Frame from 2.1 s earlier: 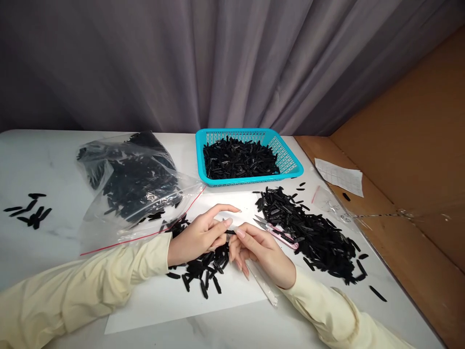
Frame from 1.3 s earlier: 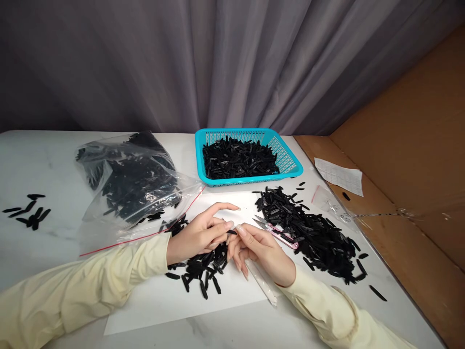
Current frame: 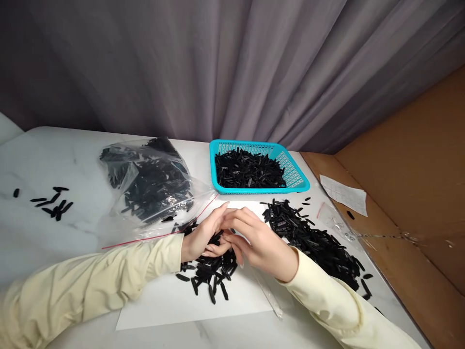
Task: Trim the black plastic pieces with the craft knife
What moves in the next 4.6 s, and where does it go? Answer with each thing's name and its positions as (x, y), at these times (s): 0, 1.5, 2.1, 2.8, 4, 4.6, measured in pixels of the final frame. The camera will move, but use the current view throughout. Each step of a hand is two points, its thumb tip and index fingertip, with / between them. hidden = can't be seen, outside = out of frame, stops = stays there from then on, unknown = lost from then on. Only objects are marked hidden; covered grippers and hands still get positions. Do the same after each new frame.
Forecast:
black plastic piece: hidden hidden (242, 240) (240, 236) (246, 228) hidden
left hand: (228, 204)/(249, 230) (233, 227)/(237, 226) (243, 225)/(250, 225) (244, 226)/(247, 217) (238, 220)/(248, 216) (223, 205)/(232, 213)
right hand: (229, 235)/(220, 236) (228, 226)/(220, 229) (245, 240)/(244, 224) (242, 242)/(243, 241) (252, 232)/(247, 230) (223, 247)/(211, 231)

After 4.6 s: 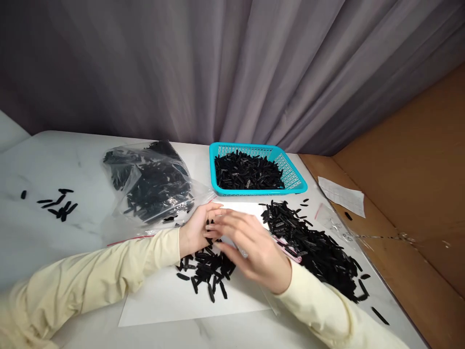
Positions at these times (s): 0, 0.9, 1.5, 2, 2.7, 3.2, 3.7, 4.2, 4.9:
white craft knife: (267, 296) (247, 271) (252, 277) (256, 280) (253, 268) (254, 267) (258, 265) (246, 262) (246, 262)
handful of black plastic pieces: hidden hidden hidden hidden hidden (210, 247) (187, 254) (215, 245) (222, 243)
left hand: (223, 205)/(231, 213) (225, 211)/(234, 213) (214, 231)/(219, 248) (164, 271)/(163, 239) (217, 254)/(212, 226) (215, 246)/(211, 249) (206, 239)/(192, 255) (231, 224)/(227, 233) (235, 221)/(233, 230)
right hand: (222, 245)/(210, 230) (251, 269)/(241, 272) (255, 271)/(246, 274) (259, 271)/(249, 272) (251, 259)/(244, 256) (252, 257)/(243, 255) (255, 257)/(245, 254) (240, 267)/(227, 254) (238, 239)/(229, 226)

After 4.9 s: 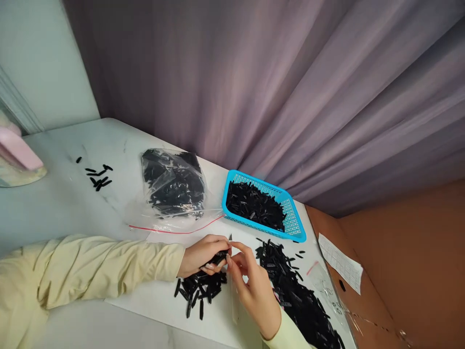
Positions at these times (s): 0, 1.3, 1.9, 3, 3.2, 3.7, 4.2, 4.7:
handful of black plastic pieces: (216, 259) (219, 262) (221, 267) (217, 260) (218, 260) (214, 256) stops
left hand: (233, 244)/(229, 251) (237, 249)/(227, 263) (243, 253)/(226, 266) (235, 246)/(230, 252) (235, 246)/(231, 253) (236, 245)/(236, 251) (235, 245)/(230, 250) (234, 245)/(227, 252)
right hand: (231, 261)/(227, 246) (248, 261)/(243, 258) (243, 261)/(236, 273) (227, 265)/(224, 267) (230, 261)/(224, 259) (240, 254)/(235, 261) (243, 246)/(242, 259) (241, 246)/(241, 259)

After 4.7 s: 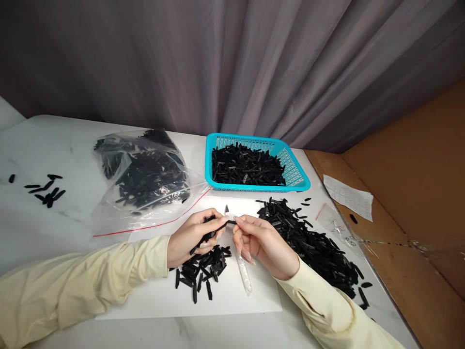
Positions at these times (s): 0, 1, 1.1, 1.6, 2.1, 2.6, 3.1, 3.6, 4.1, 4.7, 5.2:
black plastic piece: (231, 222) (240, 214) (245, 210) (241, 217) (236, 236) (254, 169) hidden hidden hidden hidden hidden
left hand: (227, 218)/(221, 228) (226, 217)/(224, 224) (226, 217)/(226, 224) (227, 217)/(226, 224) (227, 218)/(227, 224) (226, 219)/(228, 226) (228, 220)/(232, 212) (229, 219)/(231, 209) (228, 221)/(231, 214) stops
right hand: (235, 217)/(238, 231) (244, 210)/(247, 218) (249, 205)/(252, 214) (247, 209)/(249, 215) (245, 230)/(238, 226) (256, 181)/(257, 169) (216, 239)/(231, 235) (232, 232)/(225, 229) (235, 231)/(230, 227) (236, 228)/(237, 234) (235, 231)/(235, 230)

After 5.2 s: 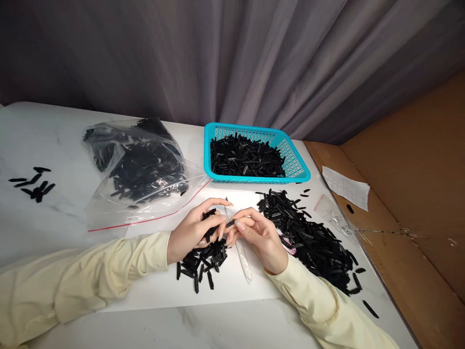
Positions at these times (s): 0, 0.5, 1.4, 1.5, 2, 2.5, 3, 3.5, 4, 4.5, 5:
black plastic piece: hidden hidden (223, 227) (233, 226) (237, 222) (244, 221) (234, 224) stops
left hand: (227, 215)/(231, 206) (224, 209)/(232, 205) (226, 215)/(237, 212) (228, 215)/(236, 216) (230, 219)/(234, 218) (232, 221)/(233, 214) (233, 224)/(237, 219) (230, 224)/(236, 219) (231, 224)/(236, 218) (232, 225)/(237, 218) (232, 225)/(235, 223)
right hand: (237, 223)/(237, 222) (249, 183)/(242, 170) (225, 229)/(225, 233) (233, 229)/(234, 233) (243, 228)/(237, 222) (245, 229)/(244, 221) (243, 228)/(240, 226) (243, 229)/(238, 222) (242, 230)/(233, 223) (240, 230)/(236, 221) (239, 234)/(237, 222)

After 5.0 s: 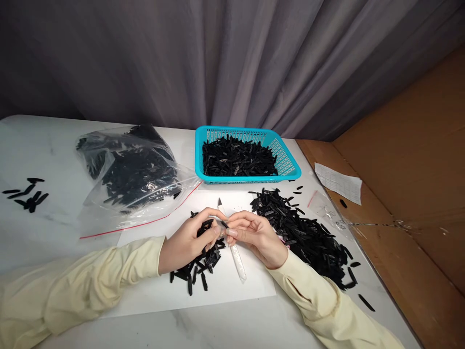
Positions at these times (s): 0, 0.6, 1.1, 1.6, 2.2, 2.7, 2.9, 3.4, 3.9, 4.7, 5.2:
black plastic piece: (224, 225) (243, 192) hidden hidden hidden hidden hidden hidden hidden hidden hidden
black plastic piece: hidden hidden hidden (217, 226) (229, 225) (224, 226) (223, 228) (222, 228) (226, 227) (224, 226) (238, 209)
left hand: (222, 225)/(226, 223) (218, 217)/(224, 214) (213, 212)/(220, 211) (216, 213)/(221, 214) (220, 217)/(224, 218) (223, 220)/(228, 221) (223, 220)/(227, 219) (224, 222)/(226, 217) (224, 221)/(227, 216) (220, 221)/(227, 217) (217, 218)/(222, 222)
right hand: (230, 233)/(229, 222) (245, 196)/(249, 189) (200, 242)/(192, 241) (223, 219)/(221, 224) (233, 219)/(233, 222) (231, 222)/(230, 225) (229, 222)/(228, 230) (227, 226)/(228, 230) (232, 223)/(229, 228) (232, 227)/(233, 220) (246, 206)/(250, 203)

